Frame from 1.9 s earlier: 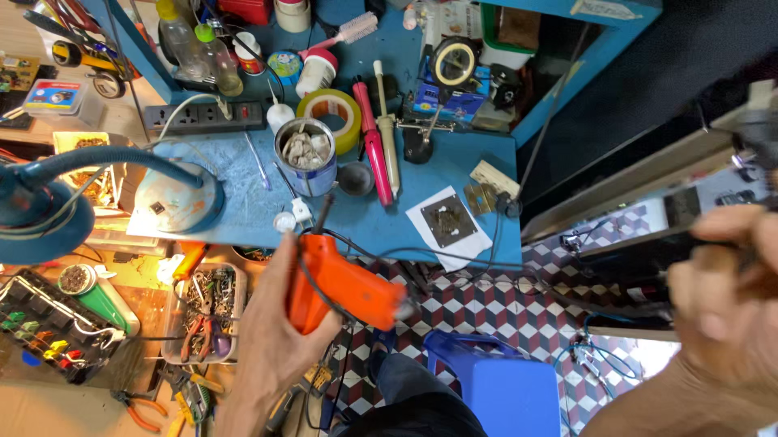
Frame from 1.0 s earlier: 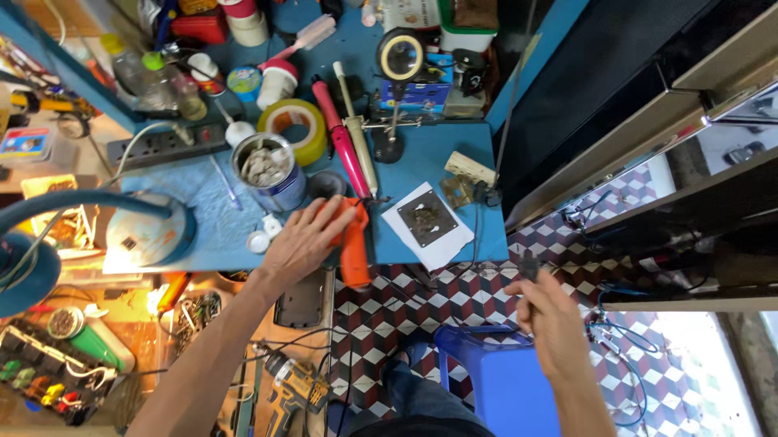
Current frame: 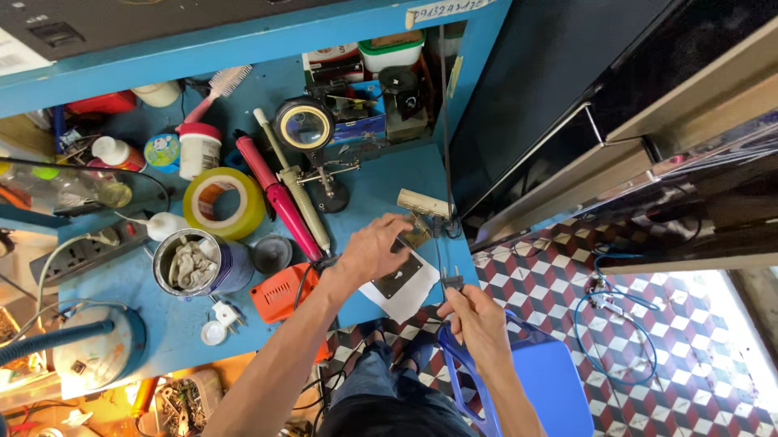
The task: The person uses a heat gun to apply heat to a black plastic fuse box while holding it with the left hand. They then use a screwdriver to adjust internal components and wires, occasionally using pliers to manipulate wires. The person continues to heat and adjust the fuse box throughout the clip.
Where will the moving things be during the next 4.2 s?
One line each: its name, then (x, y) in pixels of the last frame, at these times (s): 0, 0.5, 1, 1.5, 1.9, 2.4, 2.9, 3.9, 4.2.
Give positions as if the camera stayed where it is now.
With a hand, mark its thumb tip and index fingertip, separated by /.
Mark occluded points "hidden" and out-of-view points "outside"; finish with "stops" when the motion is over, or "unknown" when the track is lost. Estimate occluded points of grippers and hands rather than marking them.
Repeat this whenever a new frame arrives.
orange soldering gun: (288, 296) (288, 296) (288, 296) (288, 296) (288, 296) (288, 296) (288, 292) outside outside
black power plug with cord: (452, 283) (428, 272) (423, 232) (420, 231) (418, 235) (391, 252) stops
white power strip: (423, 204) (415, 211) (416, 216) (417, 219) (423, 219) (389, 238) stops
left hand: (405, 249)/(406, 228) (387, 224)/(391, 202) (404, 223)/(413, 209) (405, 228)/(414, 214) (407, 235)/(420, 216) (263, 311)/(264, 302) (304, 320)/(307, 317) outside/(326, 419) outside
right hand: (451, 292)/(444, 306) (428, 282)/(430, 293) (416, 246)/(426, 251) (418, 240)/(426, 244) (419, 238)/(429, 245) (335, 317)/(339, 305) (295, 305)/(318, 297) outside/(423, 436) outside

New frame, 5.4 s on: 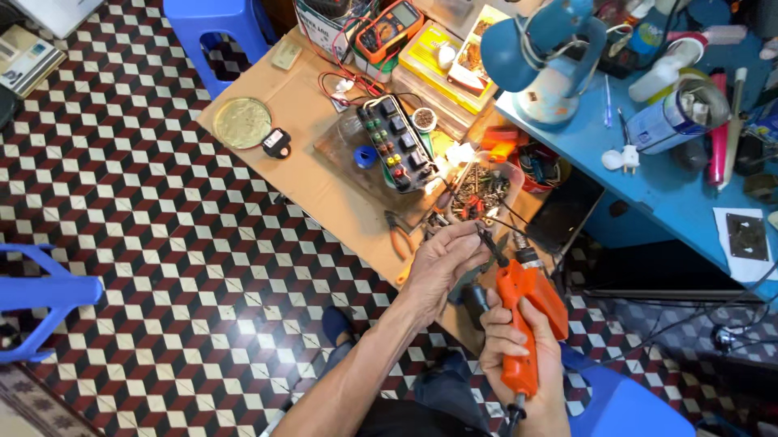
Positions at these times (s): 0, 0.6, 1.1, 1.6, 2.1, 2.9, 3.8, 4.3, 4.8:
orange soldering gun: (525, 310) (448, 246) (471, 200) (436, 166) (412, 157) (458, 182) (449, 155) stops
black plastic fuse box: (397, 143) (397, 143) (397, 143) (397, 143) (397, 143) (389, 133) (380, 126) (381, 118) (383, 114)
left hand: (470, 239)/(477, 227) (417, 187)/(425, 192) (448, 163)/(453, 170) (379, 92)/(381, 101) (368, 156)/(372, 155) (379, 153)/(386, 146) (382, 148)/(391, 145) (373, 137)/(379, 136) (391, 140)/(400, 132)
right hand: (526, 300)/(493, 294) (454, 246)/(427, 241) (473, 224)/(451, 219) (429, 208)/(416, 207) (402, 202)/(426, 194) (448, 218)/(468, 215) (388, 182)/(396, 181) (400, 172)/(403, 175) (414, 174)/(421, 173)

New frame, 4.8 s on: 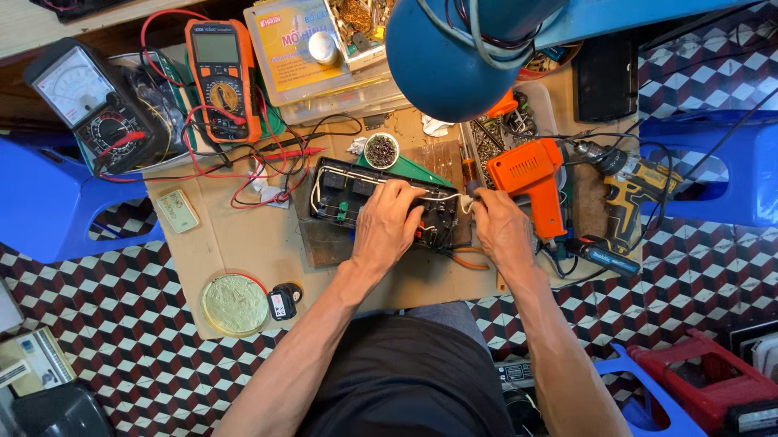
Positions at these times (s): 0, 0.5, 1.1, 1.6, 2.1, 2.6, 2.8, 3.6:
left hand: (421, 212)/(420, 193) (420, 223)/(417, 188) (421, 225)/(419, 190) (452, 226)/(445, 218) (436, 212)/(436, 228) (428, 225)/(428, 212) (434, 231)/(433, 218) (432, 224)/(431, 216)
right hand: (475, 206)/(478, 192) (467, 228)/(470, 219) (464, 220)/(468, 217) (465, 221)/(479, 211) (438, 234)/(447, 219) (453, 226)/(451, 219) stops

